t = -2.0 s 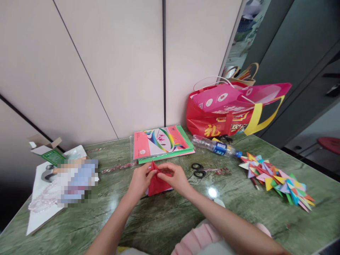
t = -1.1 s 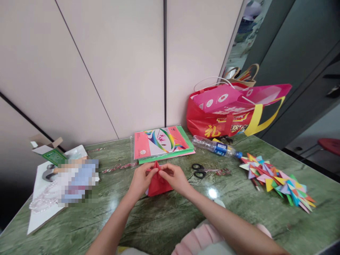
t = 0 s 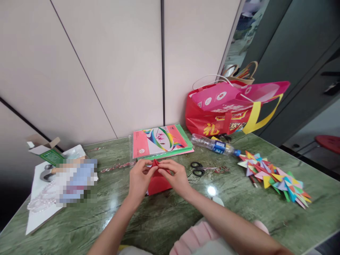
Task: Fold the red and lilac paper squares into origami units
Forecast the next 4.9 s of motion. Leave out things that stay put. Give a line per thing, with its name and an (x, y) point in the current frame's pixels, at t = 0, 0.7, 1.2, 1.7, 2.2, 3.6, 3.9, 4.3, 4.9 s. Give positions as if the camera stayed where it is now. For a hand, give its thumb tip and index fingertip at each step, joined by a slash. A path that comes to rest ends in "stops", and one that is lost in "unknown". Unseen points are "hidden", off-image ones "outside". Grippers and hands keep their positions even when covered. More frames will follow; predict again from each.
left hand: (157, 167)/(154, 166) (156, 166)/(156, 166) (158, 167)/(157, 167) (158, 167)/(158, 168) (158, 167)/(157, 167) (156, 170)/(160, 171) (153, 171)/(160, 172) (155, 170)/(157, 172) (157, 170)/(157, 165)
right hand: (160, 170)/(156, 167) (160, 170)/(157, 168) (161, 168)/(160, 167) (158, 172)/(161, 166) (156, 177)/(158, 168) (161, 172)/(160, 173) (162, 171)/(160, 173) (160, 171)/(160, 172) (159, 171)/(165, 175)

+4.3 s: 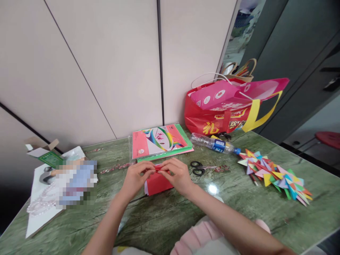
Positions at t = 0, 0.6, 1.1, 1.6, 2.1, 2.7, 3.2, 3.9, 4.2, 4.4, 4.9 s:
red folded origami star: (158, 169) (158, 170) (158, 173) (157, 180) (159, 179) (158, 170) (159, 172) (158, 189) (156, 192) (156, 191) (157, 185)
left hand: (154, 170)/(157, 173) (156, 171)/(156, 165) (157, 168)/(157, 168) (160, 171)/(158, 174) (162, 169)/(161, 173) (161, 171)/(160, 178) (162, 173)/(162, 179) (165, 176)/(164, 179) (165, 179)/(162, 186) (165, 178)/(161, 186) (161, 176)/(161, 185)
right hand: (160, 171)/(159, 173) (159, 171)/(164, 175) (159, 172)/(161, 169) (157, 178)/(161, 177) (157, 181)/(163, 172) (161, 169)/(163, 169) (162, 168)/(163, 171) (163, 170)/(160, 167) (162, 173)/(161, 171) (162, 171)/(161, 170) (162, 176)/(162, 170)

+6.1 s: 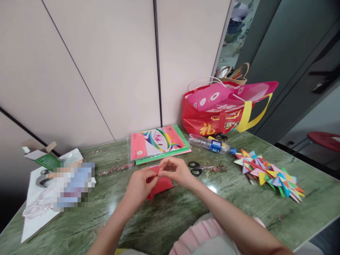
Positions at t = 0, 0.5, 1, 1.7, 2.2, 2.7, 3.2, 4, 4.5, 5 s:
red folded origami star: (155, 181) (160, 185) (155, 177) (157, 176) (159, 177) (159, 177) (159, 177) stops
left hand: (158, 176)/(155, 187) (166, 177)/(155, 186) (159, 170)/(158, 174) (159, 172)/(156, 179) (162, 175)/(154, 181) (162, 176)/(158, 180) (158, 170)/(156, 180) (159, 168)/(160, 167) (163, 173)/(163, 169) (161, 172)/(159, 171)
right hand: (159, 176)/(160, 169) (160, 170)/(162, 166) (159, 172)/(158, 169) (159, 173)/(157, 170) (159, 171)/(157, 167) (159, 171)/(156, 168) (159, 171)/(158, 169) (160, 169)/(157, 170) (160, 172)/(160, 176) (162, 174)/(157, 174)

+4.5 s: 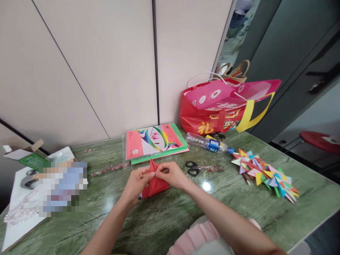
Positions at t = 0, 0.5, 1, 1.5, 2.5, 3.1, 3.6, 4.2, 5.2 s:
red folded origami star: (154, 177) (152, 177) (152, 177) (152, 178) (153, 178) (153, 178) (153, 177) (153, 180) (158, 185)
left hand: (159, 175)/(160, 170) (157, 174)/(155, 173) (156, 176)/(154, 172) (156, 177)/(153, 175) (156, 177)/(152, 177) (156, 175)/(150, 176) (157, 178)/(152, 174) (158, 183)/(154, 177) (162, 185)/(156, 184)
right hand: (156, 173)/(156, 178) (158, 176)/(153, 175) (156, 174)/(153, 174) (156, 175)/(153, 175) (156, 177)/(153, 174) (156, 176)/(153, 174) (156, 175)/(152, 174) (154, 179)/(155, 169) (154, 170)/(160, 176)

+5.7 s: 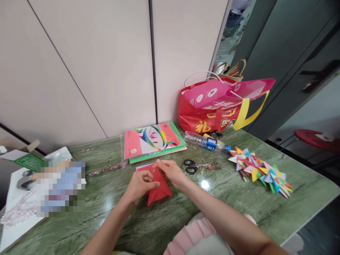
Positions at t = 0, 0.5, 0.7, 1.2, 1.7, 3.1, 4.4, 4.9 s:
red folded origami star: (158, 185) (155, 182) (154, 176) (153, 178) (152, 176) (149, 176) (148, 175) (149, 173)
left hand: (161, 185)/(153, 182) (159, 180)/(153, 181) (158, 178)/(154, 180) (158, 178)/(151, 176) (151, 169)/(151, 174) (152, 171)/(149, 173) (150, 172)/(147, 170) (152, 177)/(151, 171)
right hand: (156, 162)/(157, 170) (151, 170)/(153, 172) (153, 168)/(154, 170) (153, 169)/(155, 164) (153, 170)/(152, 166) (152, 171)/(150, 167) (153, 175)/(150, 172) (152, 175)/(156, 170)

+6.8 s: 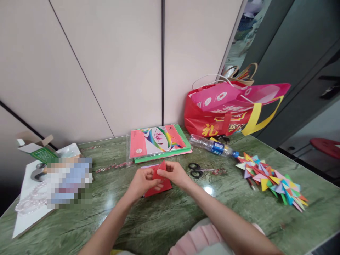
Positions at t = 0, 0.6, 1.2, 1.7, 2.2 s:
red folded origami star: (159, 176) (162, 177) (164, 176) (158, 171) (159, 167)
left hand: (166, 181)/(162, 179) (170, 184)/(170, 186) (173, 190)/(172, 186) (162, 182)/(162, 177) (85, 164)/(69, 160)
right hand: (158, 172)/(160, 174) (156, 172)/(164, 177) (159, 168)/(166, 173) (159, 167)/(164, 171) (162, 163)/(166, 168)

